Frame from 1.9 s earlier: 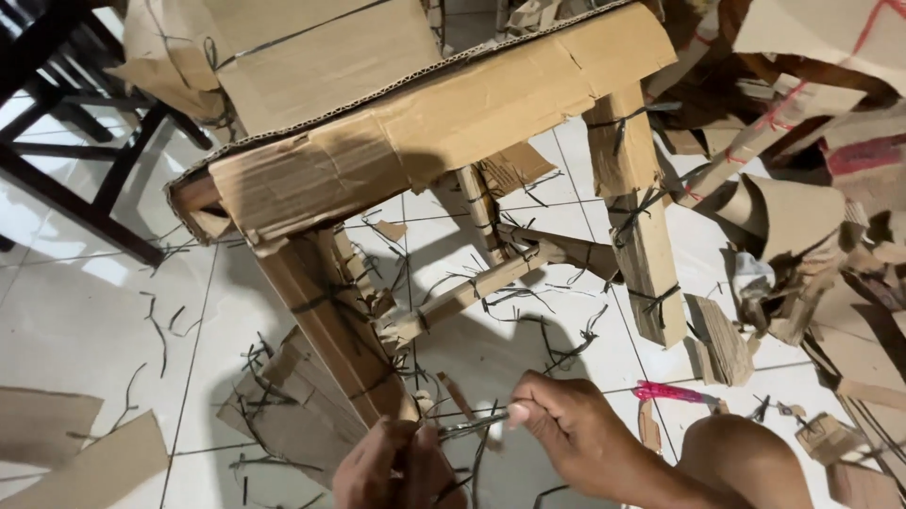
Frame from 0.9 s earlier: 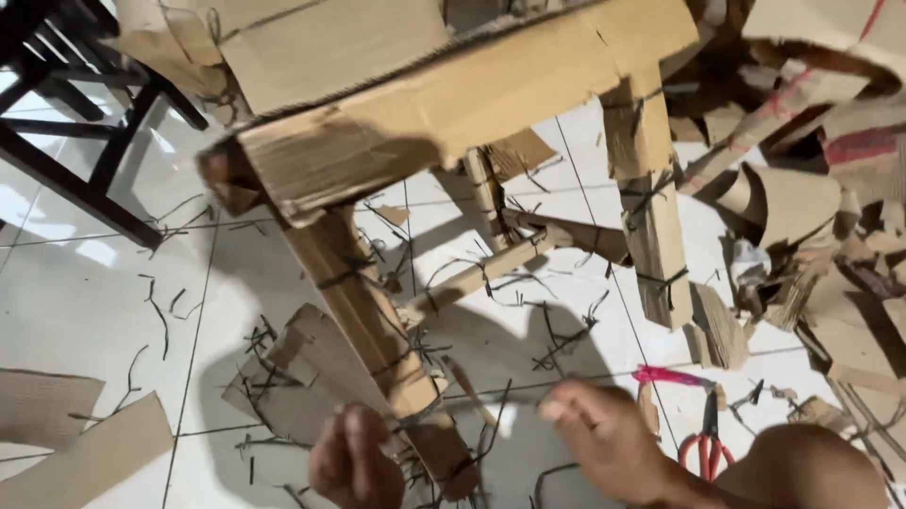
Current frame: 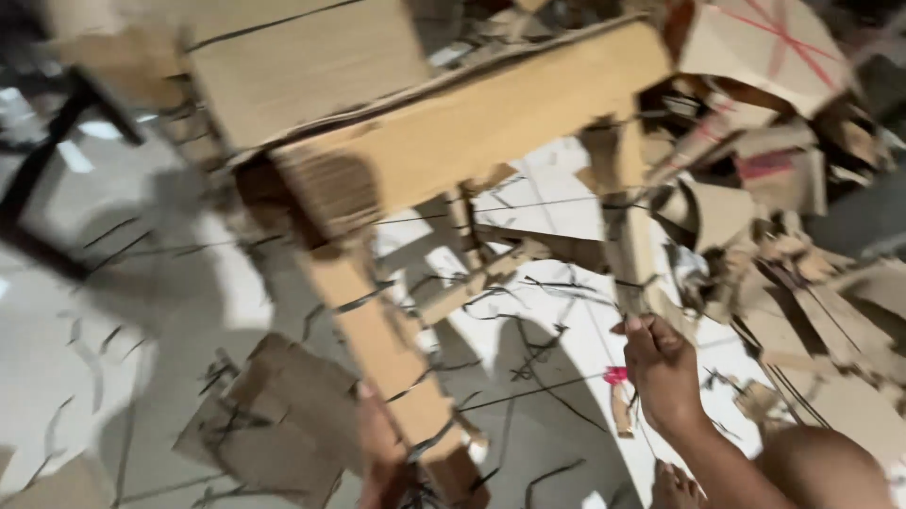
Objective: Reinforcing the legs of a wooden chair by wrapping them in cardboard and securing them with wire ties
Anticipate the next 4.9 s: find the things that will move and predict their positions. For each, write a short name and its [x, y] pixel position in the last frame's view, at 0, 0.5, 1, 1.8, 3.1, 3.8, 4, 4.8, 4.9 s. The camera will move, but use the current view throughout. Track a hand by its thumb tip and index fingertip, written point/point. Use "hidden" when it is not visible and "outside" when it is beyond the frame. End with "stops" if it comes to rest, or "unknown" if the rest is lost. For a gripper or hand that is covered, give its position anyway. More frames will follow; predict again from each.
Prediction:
black plastic tie string: [602, 311] [672, 220] [604, 222] [633, 210] [628, 234] [627, 225] [626, 221] [658, 247] [666, 252]
left hand: [407, 409]/[389, 384] [380, 431]/[384, 432] [558, 358]/[552, 354] [579, 260]/[585, 249] [576, 250]/[581, 249] [571, 245]/[575, 240] [567, 233]/[564, 227] [642, 278]/[639, 281] [674, 280]/[674, 279]
right hand: [637, 320]/[623, 334] [688, 226]/[677, 231] [621, 234]/[612, 241] [645, 217]/[643, 224] [644, 228]/[639, 240] [646, 218]/[638, 229] [654, 215]/[645, 225] [679, 237]/[676, 243] [670, 245]/[668, 243]

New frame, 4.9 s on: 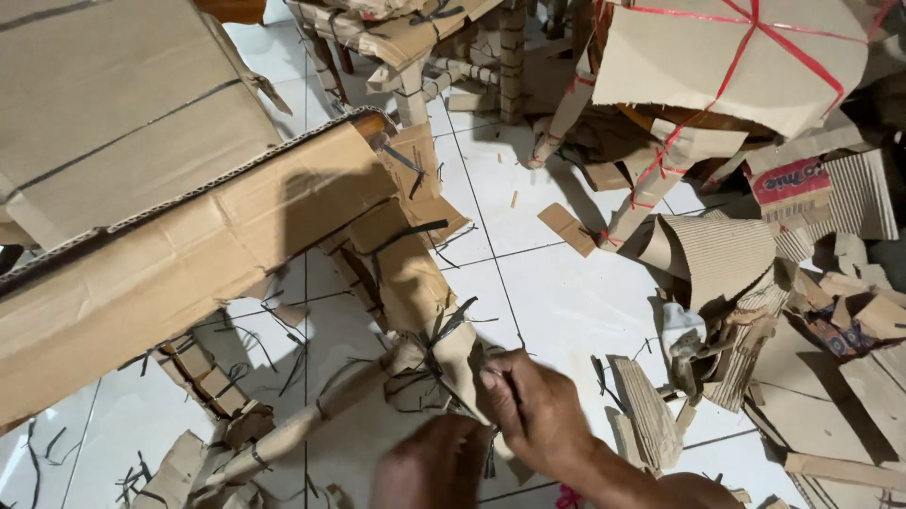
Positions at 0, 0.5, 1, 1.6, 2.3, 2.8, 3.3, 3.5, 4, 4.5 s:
black plastic tie string: [478, 389] [491, 389] [500, 357] [491, 377] [483, 408] [508, 397] [507, 342] [486, 360] [481, 372] [486, 383]
left hand: [475, 437]/[479, 433] [530, 433]/[525, 435] [480, 377]/[479, 365] [461, 367]/[471, 358] [471, 369]/[479, 386] [491, 389]/[482, 404] [479, 382]/[464, 413] [480, 380]/[466, 410] [474, 379]/[476, 405] [474, 414]/[484, 391]
right hand: [490, 377]/[492, 371] [495, 407]/[498, 399] [528, 366]/[521, 375] [515, 416]/[513, 380] [486, 450]/[486, 451] [536, 382]/[529, 403] [571, 352]/[589, 290] [532, 414]/[508, 358] [491, 391]/[483, 357] [498, 374]/[486, 367]

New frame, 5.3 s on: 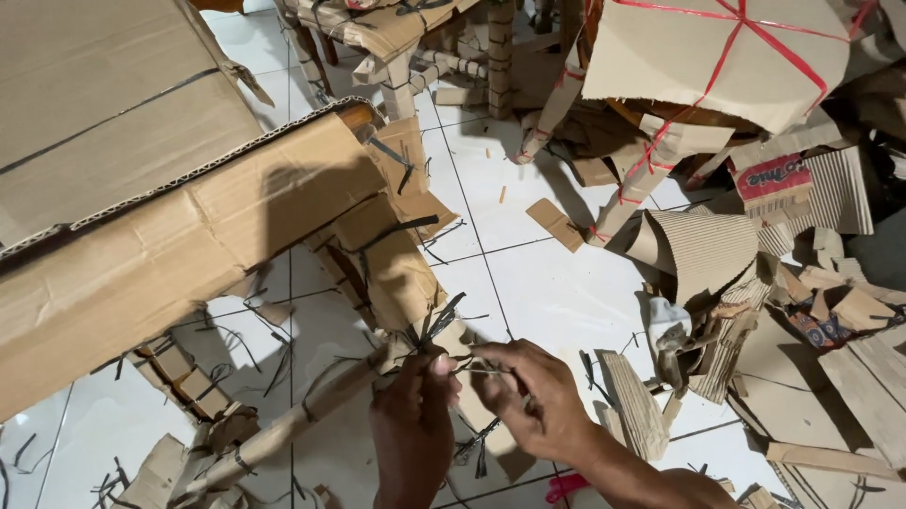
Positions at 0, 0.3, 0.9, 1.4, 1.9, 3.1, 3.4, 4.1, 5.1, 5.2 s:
black plastic tie string: [470, 368] [465, 376] [453, 370] [463, 396] [476, 373] [468, 387] [471, 380] [467, 359] [479, 344] [489, 350]
left hand: [442, 368]/[454, 366] [451, 372]/[456, 372] [438, 359]/[455, 377] [440, 376]/[440, 367] [473, 389]/[478, 368] [477, 409]/[477, 411] [469, 404]/[469, 410] [405, 375]/[419, 382] [449, 381]/[449, 358] [459, 379]/[466, 357]
right hand: [491, 382]/[476, 353] [471, 380]/[462, 374] [483, 388]/[455, 365] [481, 391]/[483, 403] [480, 378]/[471, 386] [482, 389]/[480, 398] [493, 370]/[498, 372] [502, 355]/[511, 376] [534, 316]/[532, 343] [529, 338]/[527, 364]

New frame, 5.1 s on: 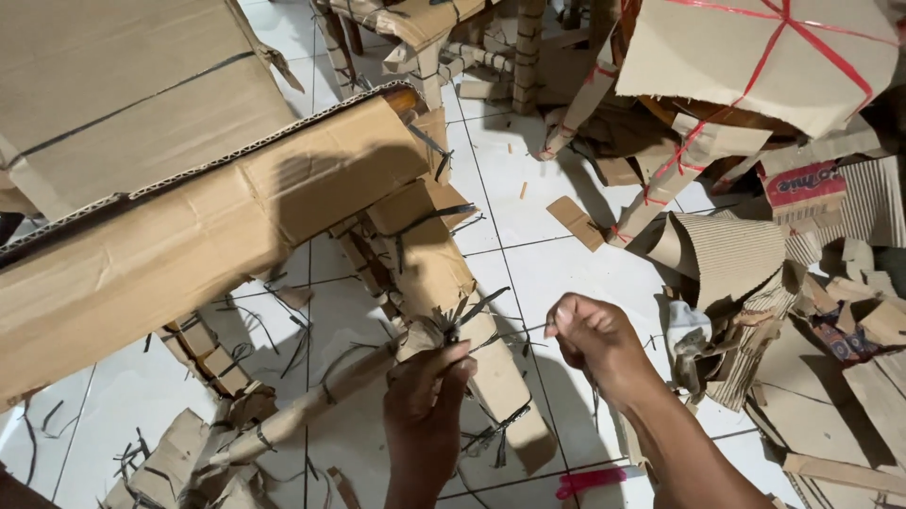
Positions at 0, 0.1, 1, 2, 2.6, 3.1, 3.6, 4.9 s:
black plastic tie string: [498, 338] [508, 344] [500, 344] [472, 365] [467, 365] [477, 368] [480, 371] [480, 356]
left hand: [468, 372]/[469, 350] [478, 371]/[486, 350] [483, 374]/[492, 357] [459, 353]/[451, 332] [458, 350]/[442, 321] [461, 359]/[442, 324] [466, 403]/[461, 370] [450, 391]/[446, 384]
right hand: [554, 312]/[552, 339] [549, 334]/[546, 360] [513, 327]/[516, 348] [480, 372]/[481, 367] [491, 377]/[474, 363] [498, 376]/[488, 374] [495, 375]/[493, 381] [502, 337]/[515, 356]

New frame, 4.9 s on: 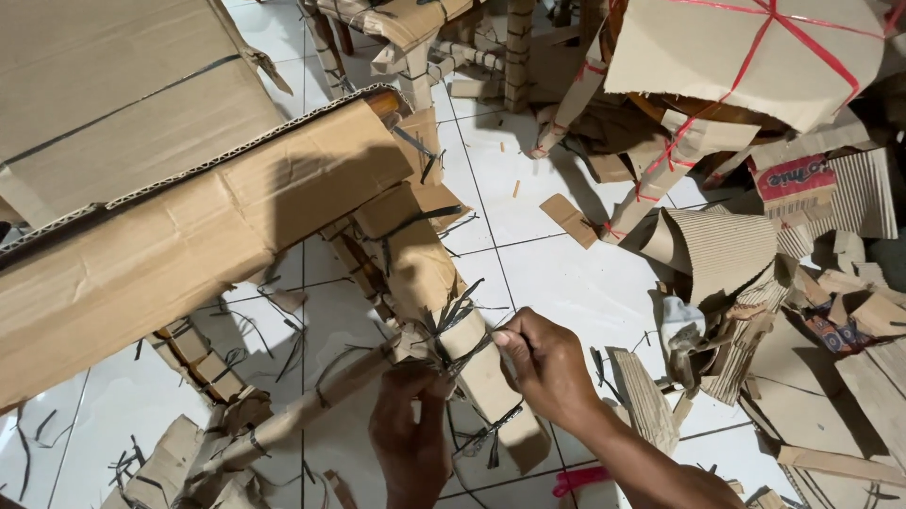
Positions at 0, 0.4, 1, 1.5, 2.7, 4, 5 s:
black plastic tie string: [471, 353] [475, 344] [488, 336] [461, 331] stops
left hand: [444, 389]/[440, 383] [424, 371]/[426, 377] [415, 373]/[414, 357] [338, 382]/[345, 373] [435, 437]/[424, 375] outside outside
right hand: [496, 336]/[509, 354] [498, 321]/[508, 345] [543, 355]/[521, 334] [548, 494]/[553, 489] [628, 429]/[631, 432] [562, 455]/[562, 435] outside

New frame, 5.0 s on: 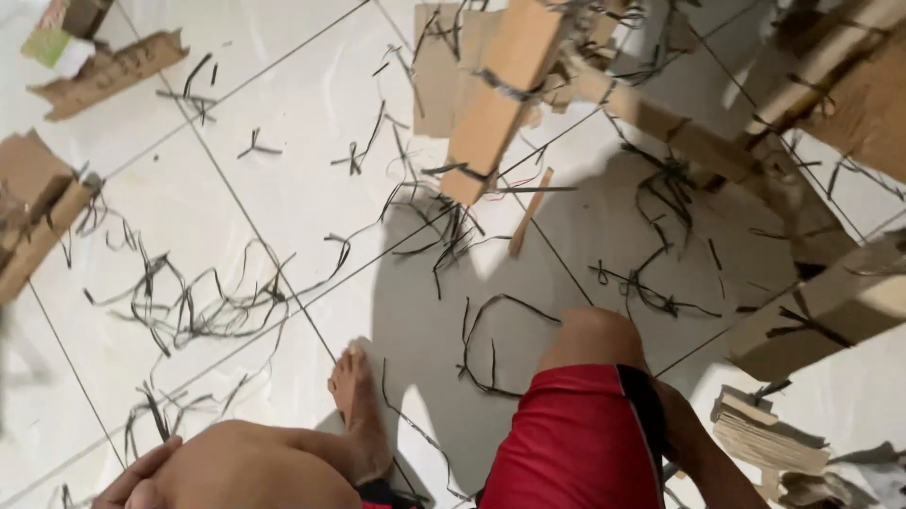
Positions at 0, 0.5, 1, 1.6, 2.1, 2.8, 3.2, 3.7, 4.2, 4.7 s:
black plastic tie string: [478, 322] [478, 322] [477, 332] [476, 304] [499, 236] [566, 189] [504, 198] [504, 194] [513, 175] [524, 168]
left hand: [137, 478]/[146, 445] [173, 420]/[151, 391] [359, 279]/[360, 277] [394, 236]/[404, 257] [358, 171]/[379, 179] [459, 156]/[465, 176] [462, 120]/[459, 146] [471, 147]/[446, 172] [445, 118]/[435, 136] [433, 130]/[432, 144]
right hand: [647, 367]/[635, 380] [445, 331]/[476, 332] [447, 291]/[447, 294] [442, 298]/[428, 316] [587, 293]/[560, 303] [634, 209]/[612, 202] [493, 169]/[480, 179] [480, 180]/[476, 173] [510, 171]/[505, 179] [532, 174]/[530, 189]

